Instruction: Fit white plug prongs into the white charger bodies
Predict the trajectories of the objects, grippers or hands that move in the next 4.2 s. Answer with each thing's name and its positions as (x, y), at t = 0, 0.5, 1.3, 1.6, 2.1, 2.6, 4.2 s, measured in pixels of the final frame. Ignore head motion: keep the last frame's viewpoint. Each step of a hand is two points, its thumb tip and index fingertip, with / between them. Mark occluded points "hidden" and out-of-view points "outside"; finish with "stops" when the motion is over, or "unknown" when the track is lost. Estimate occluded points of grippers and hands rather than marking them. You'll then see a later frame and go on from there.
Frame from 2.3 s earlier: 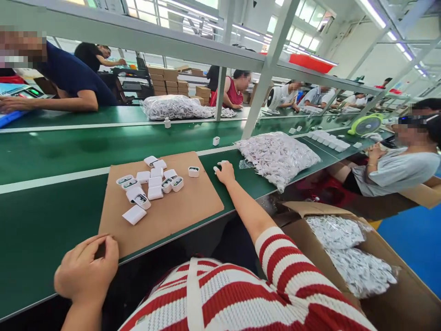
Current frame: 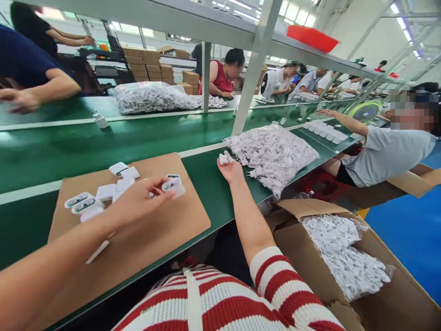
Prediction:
white charger body: (174, 187) (168, 230) (168, 234) (168, 234) (164, 237) (165, 237) (126, 148)
bunch of white plug prongs: (225, 158) (184, 194) (161, 227) (162, 227) (161, 228) (162, 228) (225, 161)
left hand: (174, 189)/(172, 185) (164, 240)/(160, 227) (165, 241)/(164, 230) (165, 241)/(164, 233) stops
right hand: (227, 158)/(224, 151) (180, 195)/(179, 188) (156, 237)/(158, 226) (161, 232)/(154, 231) (168, 231)/(160, 237) (170, 233)/(168, 240) (227, 157)/(224, 158)

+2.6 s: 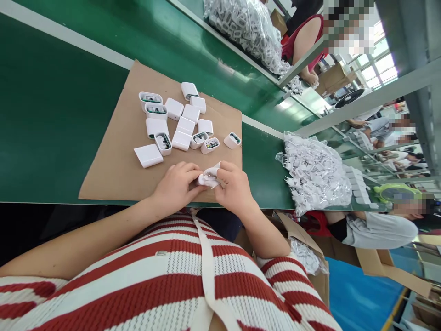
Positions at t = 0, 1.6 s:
white charger body: (205, 180) (213, 64)
bunch of white plug prongs: (213, 173) (278, 149)
right hand: (217, 182)/(216, 187) (283, 148)/(277, 146)

